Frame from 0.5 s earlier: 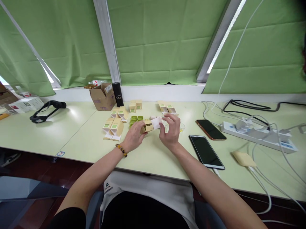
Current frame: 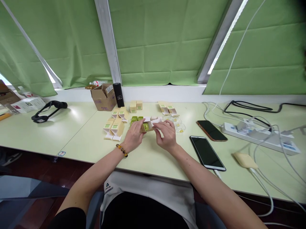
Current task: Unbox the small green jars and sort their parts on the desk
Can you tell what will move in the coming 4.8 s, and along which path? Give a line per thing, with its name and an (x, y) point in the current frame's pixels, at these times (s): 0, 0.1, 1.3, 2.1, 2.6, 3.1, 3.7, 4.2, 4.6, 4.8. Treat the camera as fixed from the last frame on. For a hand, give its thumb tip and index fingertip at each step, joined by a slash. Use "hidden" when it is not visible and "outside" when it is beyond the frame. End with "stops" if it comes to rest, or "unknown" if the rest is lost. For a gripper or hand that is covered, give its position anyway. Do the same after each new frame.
small cream carton with green label: (147, 127) (147, 127) (140, 120) (145, 123) (143, 121) (139, 119) (137, 119) (137, 118) (139, 120) (141, 121)
green jar base: (146, 127) (146, 127) (157, 126) (152, 137) (156, 134) (156, 137) (156, 133) (155, 136) stops
clear plastic jar cover: hidden hidden (152, 127) (151, 141) (155, 139) (153, 137) (155, 139) stops
left hand: (144, 131)/(145, 118) (143, 131)/(145, 118) (134, 126)/(136, 114) (137, 128)/(146, 119) (133, 126)/(140, 116) (134, 125)/(135, 113) (140, 123)/(133, 111) (135, 121)/(134, 112) (135, 121)/(138, 116) (136, 121)/(139, 118)
right hand: (157, 129)/(152, 125) (155, 129)/(151, 127) (161, 122)/(161, 124) (150, 131)/(146, 130) (154, 128)/(148, 128) (161, 138)/(158, 142) (153, 129)/(153, 131) (153, 132)/(152, 135) (154, 125)/(152, 125) (151, 121)/(148, 120)

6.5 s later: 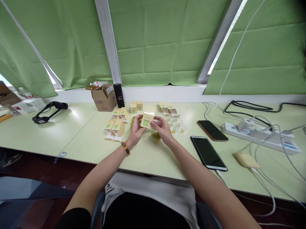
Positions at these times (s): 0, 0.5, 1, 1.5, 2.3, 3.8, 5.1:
small cream carton with green label: (147, 120) (147, 121) (149, 120) (150, 120) (152, 120) (151, 124) (155, 107)
left hand: (147, 127)/(143, 116) (147, 128)/(144, 117) (150, 130)/(146, 115) (147, 125)/(146, 115) (148, 125)/(144, 115) (141, 125)/(142, 126) (154, 105)/(152, 108)
right hand: (151, 121)/(152, 119) (151, 121)/(151, 118) (153, 119)/(152, 119) (154, 118)/(156, 117) (155, 117)/(151, 118) (151, 125)/(155, 113) (154, 126)/(151, 128)

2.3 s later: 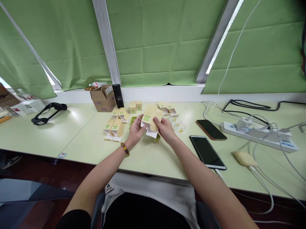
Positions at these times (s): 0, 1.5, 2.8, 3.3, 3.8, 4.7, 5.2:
small cream carton with green label: (151, 120) (150, 124) (153, 108) (155, 108) stops
green jar base: (156, 139) (156, 139) (156, 139) (156, 139) (156, 139) (153, 126) (148, 124)
clear plastic jar cover: (155, 141) (155, 141) (155, 141) (155, 141) (155, 141) (154, 130) (151, 128)
left hand: (147, 125)/(143, 115) (140, 125)/(141, 126) (153, 105)/(151, 108) (155, 109)/(153, 108) (152, 106)/(152, 102) (154, 129)/(153, 125) (147, 125)/(148, 118)
right hand: (154, 117)/(150, 118) (150, 125)/(153, 113) (153, 126)/(150, 128) (153, 126)/(151, 128) (161, 122)/(157, 122) (159, 121)/(158, 120) (154, 124)/(151, 126)

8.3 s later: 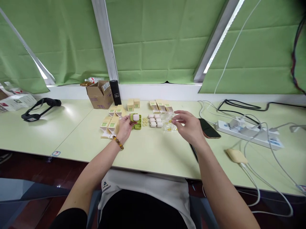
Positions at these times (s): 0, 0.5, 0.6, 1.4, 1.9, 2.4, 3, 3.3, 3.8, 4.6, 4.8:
green jar base: (133, 118) (134, 118) (134, 118) (137, 122) (150, 121) (146, 120) (145, 120) (141, 120) stops
clear plastic jar cover: (168, 119) (178, 133) stops
white rounded jar insert: (136, 118) (137, 118) (137, 118) (141, 122) (147, 120) (143, 121) (144, 121) (144, 120) (146, 122) stops
left hand: (132, 114)/(132, 117) (134, 115)/(133, 118) (134, 115)/(132, 118) (141, 119)/(140, 119) (144, 122)/(142, 120) (144, 125)/(144, 120) (145, 125)/(144, 117) (145, 124)/(143, 117) (145, 126)/(145, 118) (144, 123)/(145, 120) (143, 123)/(145, 120)
right hand: (170, 120)/(172, 122) (186, 136)/(182, 135) (187, 136)/(182, 135) (141, 127)/(140, 117) (145, 125)/(148, 117) (144, 125)/(150, 115) (149, 120)/(148, 117) (147, 121)/(149, 115) (147, 125)/(144, 118) stops

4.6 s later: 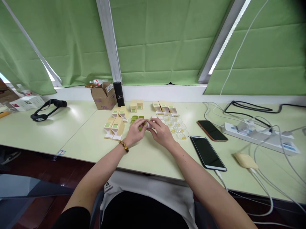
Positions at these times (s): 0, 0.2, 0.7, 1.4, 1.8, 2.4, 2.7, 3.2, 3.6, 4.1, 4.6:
green jar base: (144, 123) (144, 123) (145, 123) (145, 120) (142, 118) (142, 117) (142, 118) (143, 119) (144, 119) (144, 119) (146, 121)
white rounded jar insert: (149, 125) (149, 125) (149, 123) (156, 119) (161, 116) (157, 119) (159, 119) (163, 129) (163, 130) (164, 130) hidden
left hand: (147, 125)/(148, 121) (146, 124)/(148, 121) (148, 125)/(149, 120) (146, 123)/(144, 117) (143, 121)/(140, 113) (143, 121)/(139, 113) (143, 121)/(140, 114) (145, 122)/(142, 115) stops
right hand: (149, 127)/(145, 121) (149, 127)/(145, 121) (150, 126)/(147, 120) (156, 119)/(155, 116) (165, 115)/(158, 114) (155, 123)/(160, 113) (158, 122)/(160, 114) (169, 131)/(162, 129) (170, 132)/(162, 130) (170, 130)/(164, 128) (158, 124)/(154, 118)

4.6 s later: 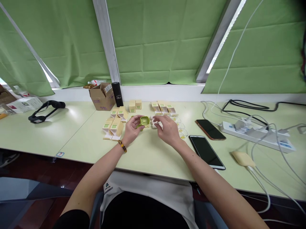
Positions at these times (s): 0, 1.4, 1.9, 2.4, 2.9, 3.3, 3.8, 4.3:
left hand: (146, 126)/(142, 117) (146, 124)/(145, 122) (145, 125)/(144, 125) (144, 125)/(144, 127) (145, 125)/(144, 120) (147, 125)/(146, 121) (149, 129)/(146, 118) (149, 129)/(147, 122)
right hand: (157, 124)/(153, 118) (148, 128)/(149, 120) (147, 129)/(147, 121) (147, 129)/(147, 121) (148, 129)/(147, 118) (149, 129)/(147, 120) (153, 127)/(148, 123) (151, 126)/(147, 125)

